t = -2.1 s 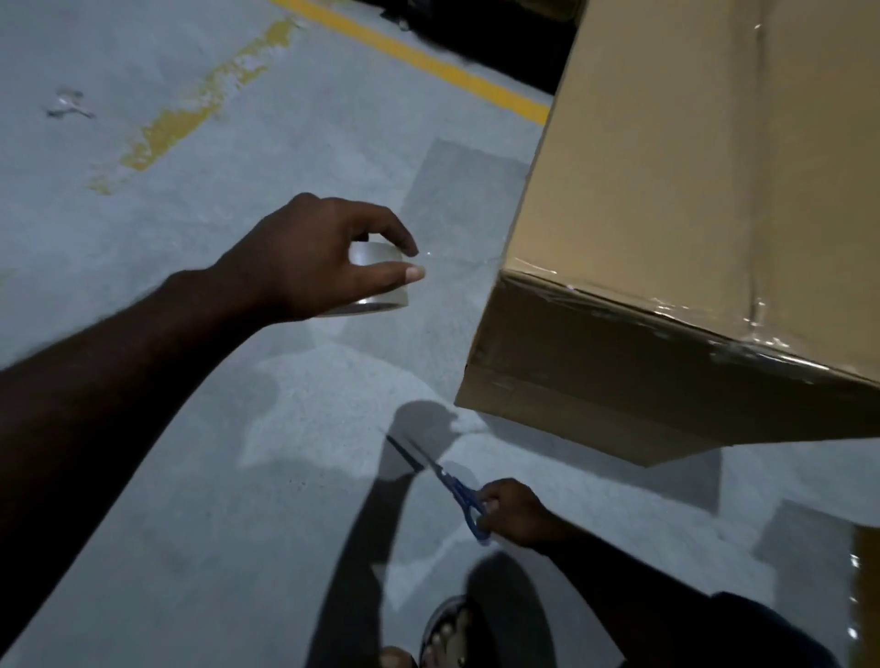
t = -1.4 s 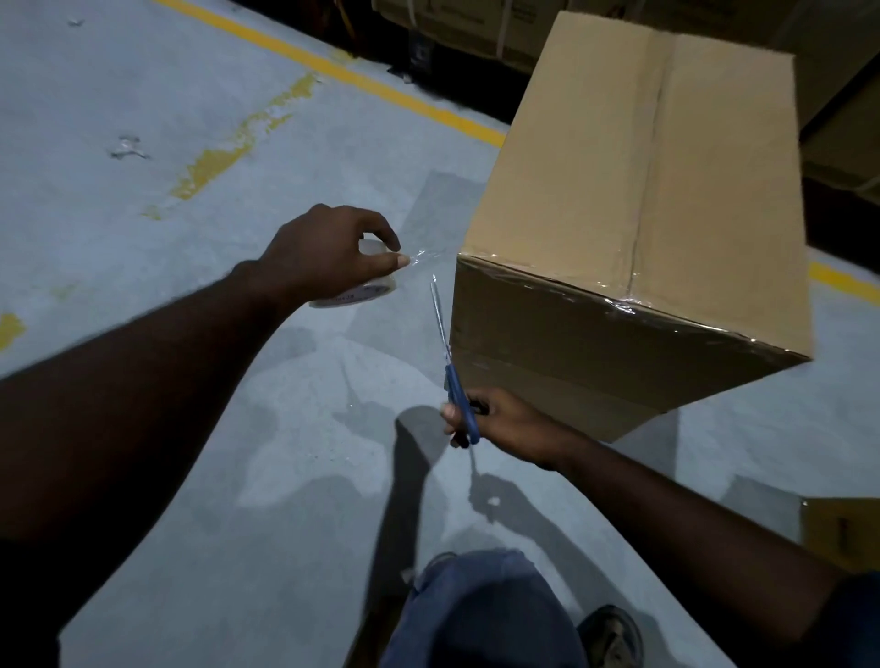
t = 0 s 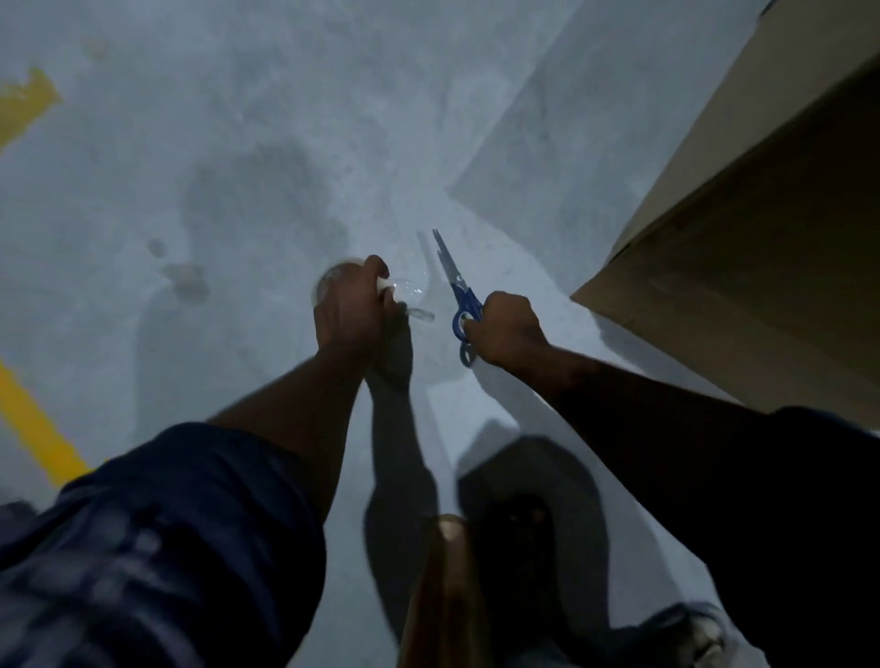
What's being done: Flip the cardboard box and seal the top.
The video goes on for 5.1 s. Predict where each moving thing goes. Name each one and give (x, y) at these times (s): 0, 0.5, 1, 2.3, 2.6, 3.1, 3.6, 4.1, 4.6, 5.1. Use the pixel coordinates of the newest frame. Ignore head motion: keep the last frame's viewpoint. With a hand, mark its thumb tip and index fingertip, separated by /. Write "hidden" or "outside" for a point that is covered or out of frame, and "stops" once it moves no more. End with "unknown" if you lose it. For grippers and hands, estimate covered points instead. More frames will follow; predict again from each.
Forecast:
plain taped cardboard box: (770, 241) (770, 241) (770, 241) outside (876, 198) (832, 233) (819, 230) outside outside outside
clear packing tape roll: (341, 287) (351, 306) stops
blue-handled scissors: (461, 295) (452, 310) (482, 328) stops
left hand: (387, 287)/(381, 275) (399, 304)/(387, 280) (459, 244)/(426, 198) outside outside (877, 31)/outside outside outside outside outside
right hand: (472, 321)/(486, 324) (468, 344)/(479, 334) (577, 304)/(587, 293) outside outside outside outside unknown

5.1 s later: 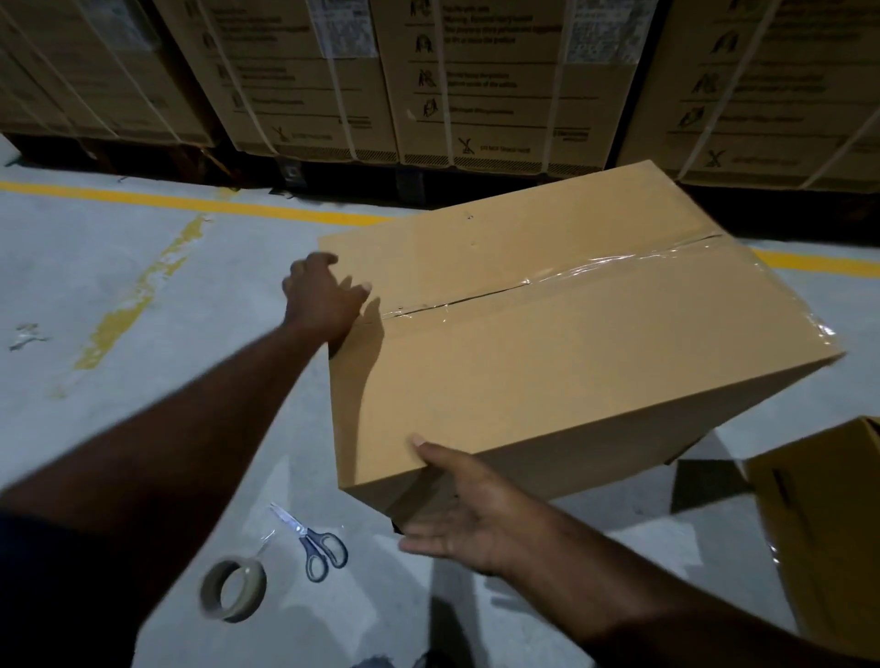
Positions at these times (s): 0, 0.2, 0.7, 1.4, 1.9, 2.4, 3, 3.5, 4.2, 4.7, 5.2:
plain taped cardboard box: (564, 337) (549, 327) (515, 300) (441, 299) (479, 305) stops
clear packing tape roll: (232, 588) (232, 588) (232, 588) (232, 588) (232, 588) (225, 583) (228, 587) (260, 540) (422, 451) (422, 407) (428, 394)
blue-handled scissors: (309, 540) (309, 540) (309, 540) (309, 540) (309, 540) (275, 536) (309, 542) stops
left hand: (369, 279)/(329, 253) (378, 246)/(342, 222) (329, 222)/(296, 221) (320, 360)/(287, 363) (258, 450)/(249, 450) (251, 579)/(230, 573) (248, 559)/(247, 558) (256, 530)/(259, 526) (483, 426)/(471, 412) (512, 394)/(464, 385) (512, 382)/(460, 370)
right hand: (399, 448)/(419, 480) (343, 461)/(346, 488) (366, 443)/(383, 453) (538, 393)/(569, 371) (449, 486)/(481, 460) (281, 580)/(288, 545) (259, 545)/(261, 549) (272, 513)/(270, 512) (499, 401)/(502, 414) (640, 347)/(638, 358) (641, 340)/(637, 347)

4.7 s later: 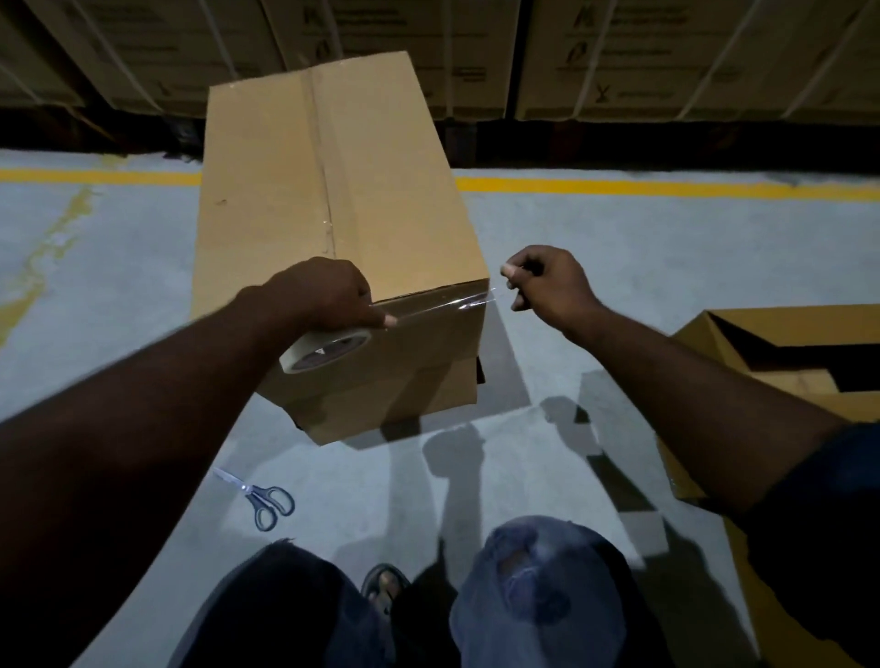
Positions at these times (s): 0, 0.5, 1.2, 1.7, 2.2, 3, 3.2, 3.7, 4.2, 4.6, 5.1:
clear packing tape roll: (325, 344) (333, 332) (336, 318) (337, 318) (339, 320) (263, 336) (272, 333) (262, 332) (160, 363) (178, 362) (190, 365)
left hand: (398, 318)/(359, 319) (402, 310)/(356, 306) (402, 304)/(367, 299) (406, 307)/(369, 303) (406, 304)/(373, 296) (342, 320)/(292, 311) (337, 319)/(309, 301) (341, 327)/(295, 316) (255, 337)/(227, 342) (259, 337)/(210, 336) (266, 330)/(219, 315)
right hand: (510, 266)/(509, 276) (513, 261)/(511, 268) (487, 281)/(494, 292) (476, 286)/(473, 272) (470, 293)/(457, 265) (460, 294)/(455, 264) (415, 298)/(409, 268) (389, 300)/(377, 265) (392, 300)/(378, 265) (370, 305)/(373, 266) (293, 323)/(282, 284)

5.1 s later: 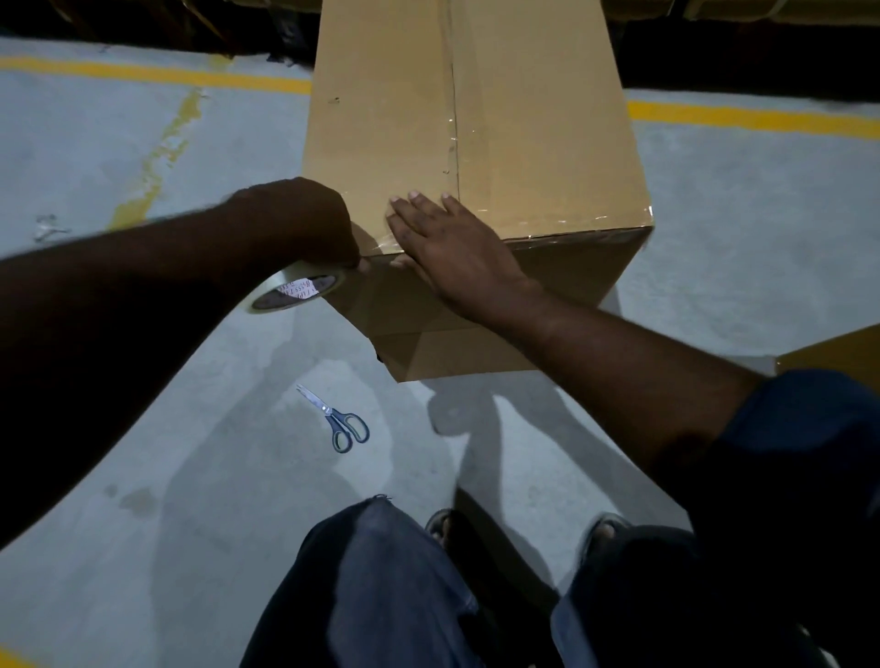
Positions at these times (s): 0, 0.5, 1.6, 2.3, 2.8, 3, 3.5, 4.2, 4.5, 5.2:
clear packing tape roll: (294, 285) (205, 295) (236, 284) (189, 298) (189, 306) (185, 309) (198, 305) (232, 307) (241, 302) (212, 318)
blue-handled scissors: (335, 417) (335, 417) (335, 417) (335, 417) (335, 417) (335, 417) (335, 417) (330, 416) (337, 415) (370, 434)
left hand: (373, 257)/(325, 234) (302, 280)/(270, 271) (297, 265)/(287, 260) (242, 290)/(230, 282) (238, 281)/(235, 281) (232, 281)/(233, 282) (236, 279)/(236, 280) (247, 281)/(255, 279) (255, 280)/(262, 281) (243, 283)/(245, 288)
right hand: (403, 252)/(396, 205) (410, 251)/(398, 206) (307, 266)/(294, 219) (292, 272)/(297, 232) (284, 273)/(297, 240) (274, 281)/(282, 254) (287, 292)/(273, 235) (339, 429)/(347, 427) (341, 439)/(350, 439) (379, 451)/(388, 442)

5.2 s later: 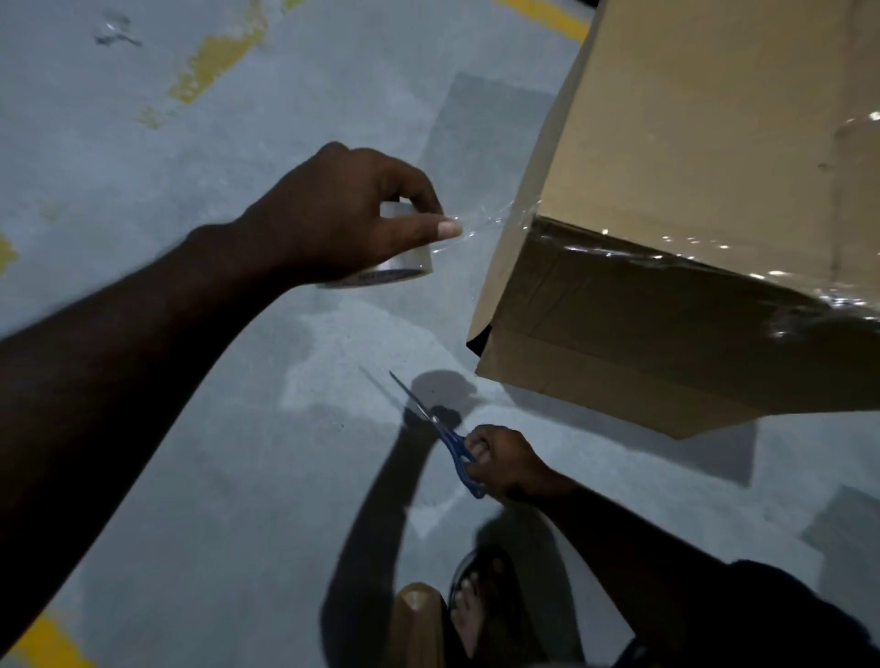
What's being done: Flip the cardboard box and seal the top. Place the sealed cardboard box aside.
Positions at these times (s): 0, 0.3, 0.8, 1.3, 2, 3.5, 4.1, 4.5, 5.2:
plain taped cardboard box: (701, 220) (701, 220) (701, 220) (701, 220) (701, 220) (701, 220) (701, 220) (707, 221) (679, 219)
clear packing tape roll: (381, 251) (378, 270) (371, 277) (382, 292) (283, 397) (256, 448) (274, 454) stops
blue-handled scissors: (444, 434) (517, 419) (533, 363) (514, 316) (438, 356) (362, 403) (381, 410) stops
left hand: (457, 220)/(436, 223) (458, 226)/(437, 230) (456, 224)/(433, 232) (456, 238)/(430, 250) (304, 375)/(303, 378) (293, 436)/(252, 411) (486, 307)/(472, 280) (639, 201)/(549, 203) (728, 183)/(579, 180)
right hand: (465, 468)/(476, 460) (515, 453)/(532, 464) (534, 422)/(532, 439) (519, 381)/(515, 393) (437, 404)/(469, 414) (360, 430)/(378, 402) (637, 423)/(635, 426) outside outside

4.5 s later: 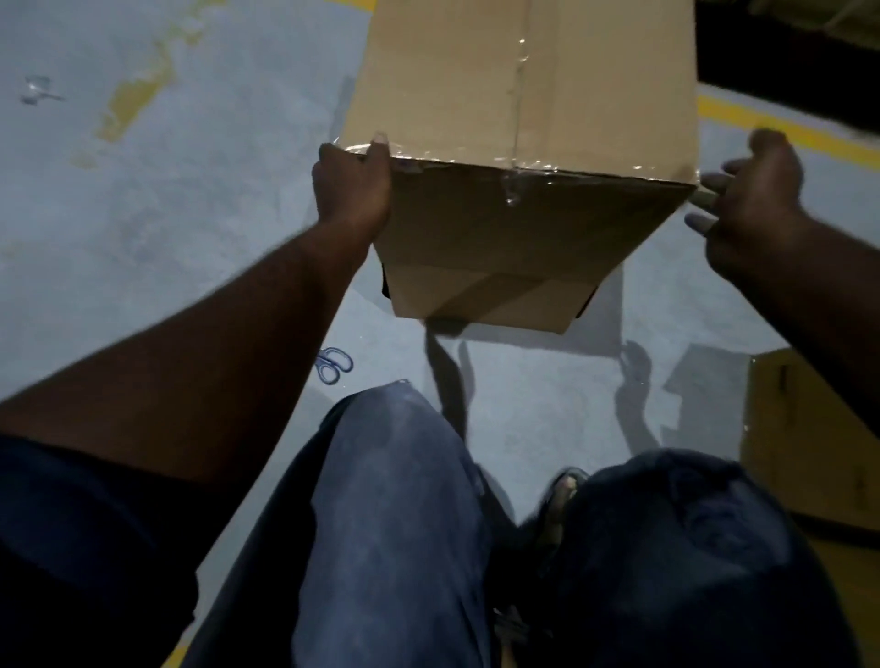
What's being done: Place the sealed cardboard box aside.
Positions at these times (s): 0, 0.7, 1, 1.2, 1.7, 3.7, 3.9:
plain taped cardboard box: (516, 152) (519, 149) (572, 185) (558, 181) (543, 189) (567, 231) (570, 233)
left hand: (377, 128)/(344, 144) (413, 106)/(365, 127) (428, 78)/(342, 57) (437, 144)/(369, 129) (406, 157)/(364, 152) (395, 139)/(368, 189) (399, 141)/(357, 174)
right hand: (750, 144)/(717, 159) (627, 176)/(639, 206) (500, 317)/(492, 351) (556, 271)/(558, 308) (765, 130)/(839, 128) (781, 178)/(762, 219) (789, 175)/(776, 211)

